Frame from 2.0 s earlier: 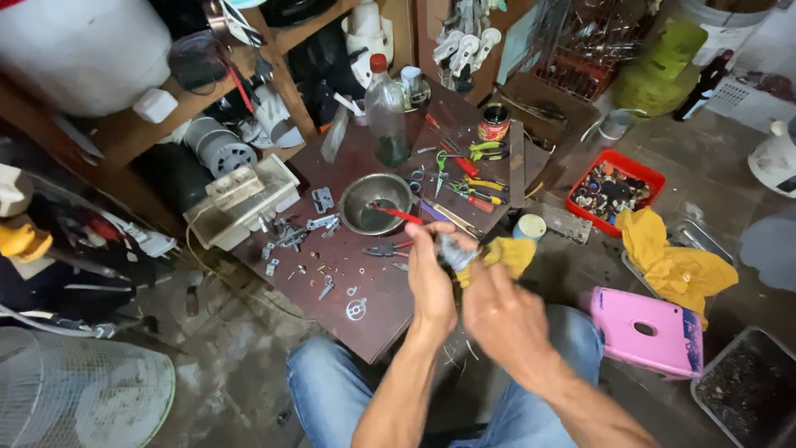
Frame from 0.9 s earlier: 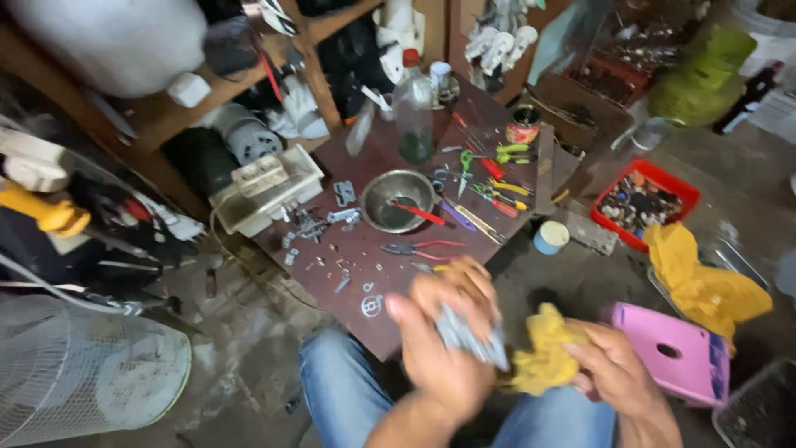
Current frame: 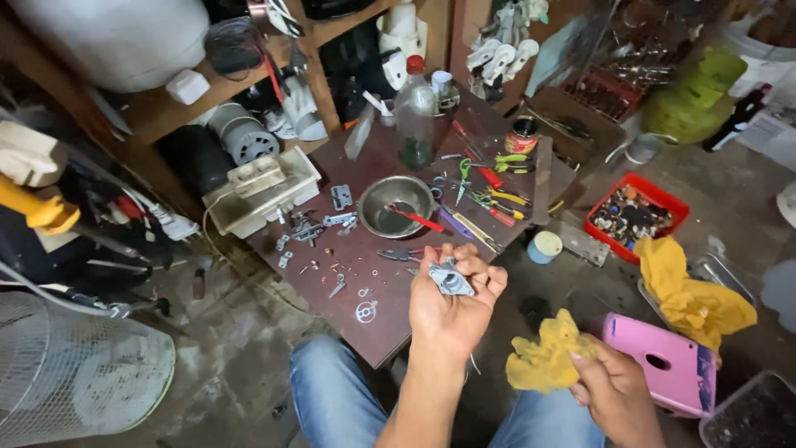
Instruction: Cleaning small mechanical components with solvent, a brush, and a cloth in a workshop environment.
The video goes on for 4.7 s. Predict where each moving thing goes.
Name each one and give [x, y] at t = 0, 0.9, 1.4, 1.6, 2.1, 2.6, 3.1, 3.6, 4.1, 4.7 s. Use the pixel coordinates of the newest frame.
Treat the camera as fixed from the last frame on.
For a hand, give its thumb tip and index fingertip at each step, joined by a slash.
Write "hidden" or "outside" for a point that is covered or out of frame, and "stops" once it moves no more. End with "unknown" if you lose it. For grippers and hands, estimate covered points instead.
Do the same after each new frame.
grey cast metal valve body: [450, 279] [475, 290] [470, 290] [465, 289] [448, 267] [487, 297] [486, 301] [493, 305] [489, 305] [486, 308]
small stained yellow cloth: [547, 353] [507, 318] [518, 309] [496, 317] [520, 348] [547, 354] [550, 351] [542, 352] [537, 352] [519, 350]
left hand: [434, 248]/[446, 256] [435, 256]/[472, 272] [428, 252]/[464, 273] [427, 255]/[465, 273] [417, 236]/[448, 246] [461, 263]/[492, 266] [460, 263]/[496, 278] [446, 267]/[488, 285] [433, 273]/[483, 280] [443, 279]/[485, 289]
right hand: [575, 353]/[561, 356] [527, 341]/[522, 319] [501, 327]/[503, 303] [506, 331]/[505, 308] [552, 348]/[543, 345] [571, 354]/[558, 339] [575, 357]/[559, 343] [570, 357]/[555, 348] [563, 363]/[552, 338] [534, 351]/[536, 339]

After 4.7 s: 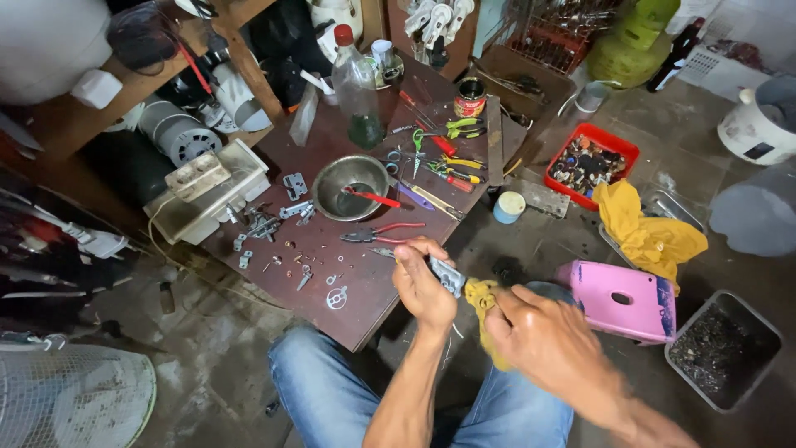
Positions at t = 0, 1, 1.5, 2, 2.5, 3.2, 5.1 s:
grey cast metal valve body: [446, 276] [427, 294] [422, 293] [426, 299] [402, 288] hidden [363, 280]
small stained yellow cloth: [485, 311] [463, 321] [444, 312] [434, 301] [432, 296] [418, 290] [427, 305]
red-handled screwdriver: hidden hidden hidden hidden hidden [472, 329] [431, 193]
left hand: [399, 254]/[444, 257] [387, 280]/[422, 274] [386, 271]/[417, 281] [393, 269]/[427, 275] [349, 256]/[393, 265] [370, 256]/[358, 266] [481, 273]/[439, 225]
right hand: [499, 310]/[500, 298] [500, 329]/[488, 305] [478, 326]/[474, 304] [470, 321]/[470, 301] [483, 292]/[475, 292] [469, 269]/[467, 291] [485, 272]/[476, 245]

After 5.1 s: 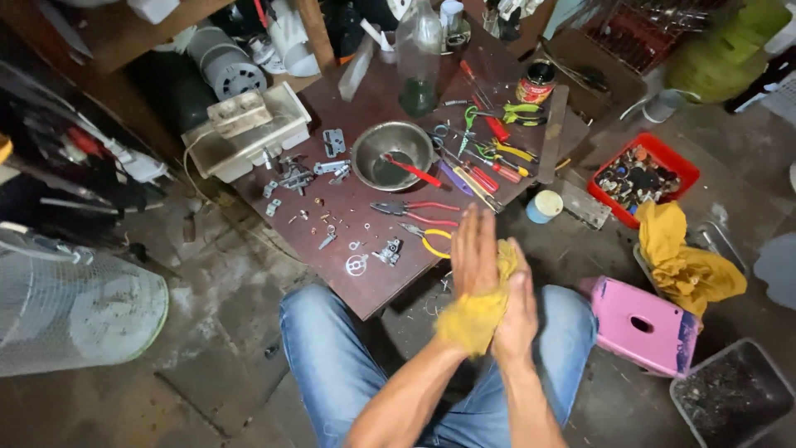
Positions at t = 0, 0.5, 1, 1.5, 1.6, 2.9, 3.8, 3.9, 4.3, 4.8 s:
small stained yellow cloth: [480, 306] [493, 319] [536, 298] [517, 196] [507, 156] [480, 117] [480, 117] [480, 117] [480, 117] [512, 104]
red-handled brush: [414, 171] [414, 171] [414, 171] [414, 171] [414, 171] [414, 171] [405, 138] [402, 155] [416, 148] [429, 151]
thin metal rod: hidden hidden hidden hidden hidden [450, 157] hidden hidden hidden [409, 155]
left hand: [521, 275]/[485, 215] [493, 249]/[497, 235] [425, 223]/[486, 240] [397, 275]/[487, 251] [412, 290]/[483, 271] [423, 177]/[413, 164] [367, 176]/[369, 188] [374, 175]/[380, 187] [375, 177]/[379, 189] [400, 173]/[411, 172]
right hand: [523, 274]/[517, 243] [488, 288]/[488, 258] [498, 261]/[502, 246] [495, 182]/[503, 187] [484, 158]/[505, 155] [473, 138]/[472, 128] [428, 151]/[427, 152] [433, 167]/[425, 166] [437, 143]/[440, 140] [512, 126]/[514, 123]

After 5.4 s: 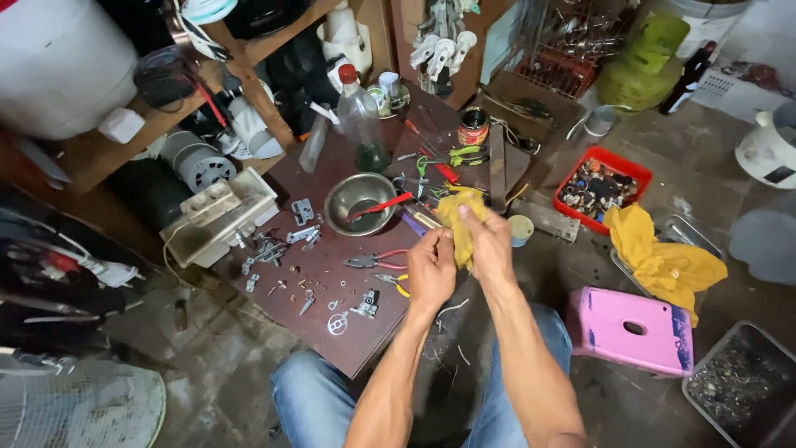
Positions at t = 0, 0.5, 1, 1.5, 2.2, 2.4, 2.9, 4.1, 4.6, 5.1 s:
small stained yellow cloth: [461, 219] [475, 238] [478, 239] [465, 267] [422, 234] [403, 265] [443, 226] [430, 208] stops
thin metal rod: [400, 219] [437, 224] [469, 266] [476, 233] [384, 267] [373, 268] [372, 278] [450, 253] [453, 241] [477, 219]
left hand: [445, 236]/[458, 242] [427, 258]/[439, 258] [455, 281]/[467, 286] [439, 285]/[442, 283] [356, 284]/[359, 278] [345, 284]/[349, 279] [335, 290]/[341, 287] [436, 326]/[440, 284] [324, 304]/[385, 257] [319, 300]/[372, 254]
right hand: [459, 202]/[457, 211] [490, 218]/[486, 221] [495, 209]/[482, 217] [470, 257]/[464, 265] [429, 206]/[432, 202] [404, 248]/[407, 227] [437, 219]/[459, 201] [451, 279]/[444, 283] [452, 265]/[448, 271] [481, 249]/[472, 251]

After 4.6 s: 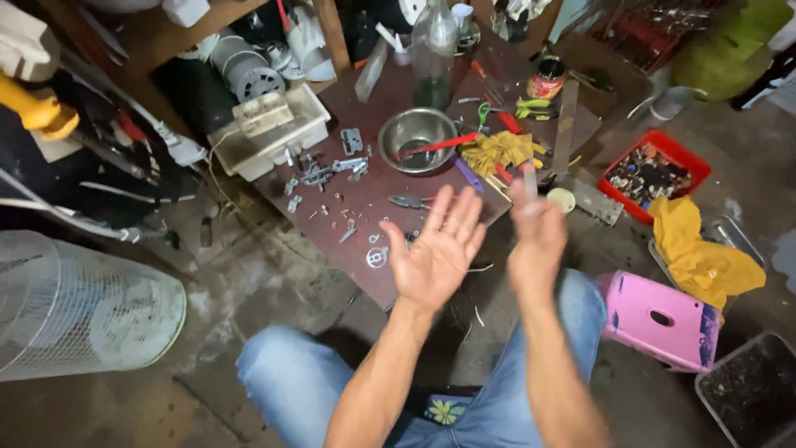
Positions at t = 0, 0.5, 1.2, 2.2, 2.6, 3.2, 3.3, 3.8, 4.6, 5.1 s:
small stained yellow cloth: [499, 153] [499, 153] [499, 153] [500, 174] [498, 154] [486, 167] [489, 157] [471, 181] [462, 189] [474, 193]
thin metal rod: [530, 182] [560, 163] [543, 159] hidden hidden hidden hidden hidden hidden [452, 221]
left hand: [381, 226]/[452, 188] [383, 217]/[445, 180] [426, 203]/[434, 172] [497, 147]/[486, 134] [495, 216]/[490, 144] [448, 223]/[462, 154] [471, 244]/[470, 159] [357, 183]/[430, 139] [450, 208]/[448, 158] [460, 214]/[479, 178]
right hand: [523, 208]/[517, 213] [557, 196]/[545, 197] [525, 175]/[530, 164] [505, 172]/[500, 156] [500, 164]/[493, 160] [481, 167]/[482, 165] [484, 163]/[486, 163] [484, 168]/[470, 175] [450, 203]/[451, 228] [458, 221]/[473, 229]

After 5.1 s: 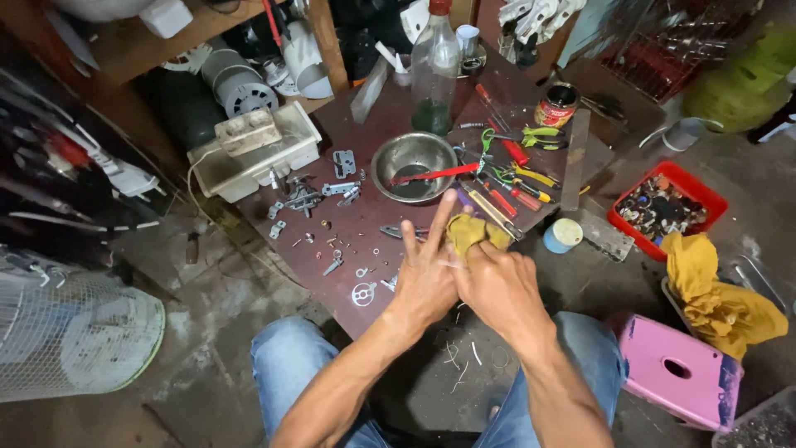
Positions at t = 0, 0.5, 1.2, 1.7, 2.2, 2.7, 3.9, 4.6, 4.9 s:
small stained yellow cloth: [475, 234] [487, 255] [485, 268] [521, 241] [518, 200] [524, 185] [495, 192] stops
thin metal rod: [449, 264] [443, 279] [433, 294] [477, 246] [517, 203] [553, 164] [372, 219] [348, 229] [336, 235]
tiny brass fitting: hidden hidden hidden hidden hidden hidden [289, 238] [315, 217] [297, 218]
left hand: [458, 257]/[482, 218] [469, 264]/[502, 243] [485, 288]/[490, 286] [468, 274]/[473, 256] [465, 287]/[500, 236] [346, 208]/[372, 178] [287, 239]/[287, 237] [292, 231]/[284, 215] [288, 218]/[283, 206]
right hand: [456, 264]/[472, 273] [458, 275]/[477, 285] [479, 296]/[476, 299] [508, 242]/[504, 265] [505, 198]/[508, 192] [540, 168]/[540, 169] [371, 231]/[358, 224] [323, 215]/[321, 211] [305, 212]/[306, 218]

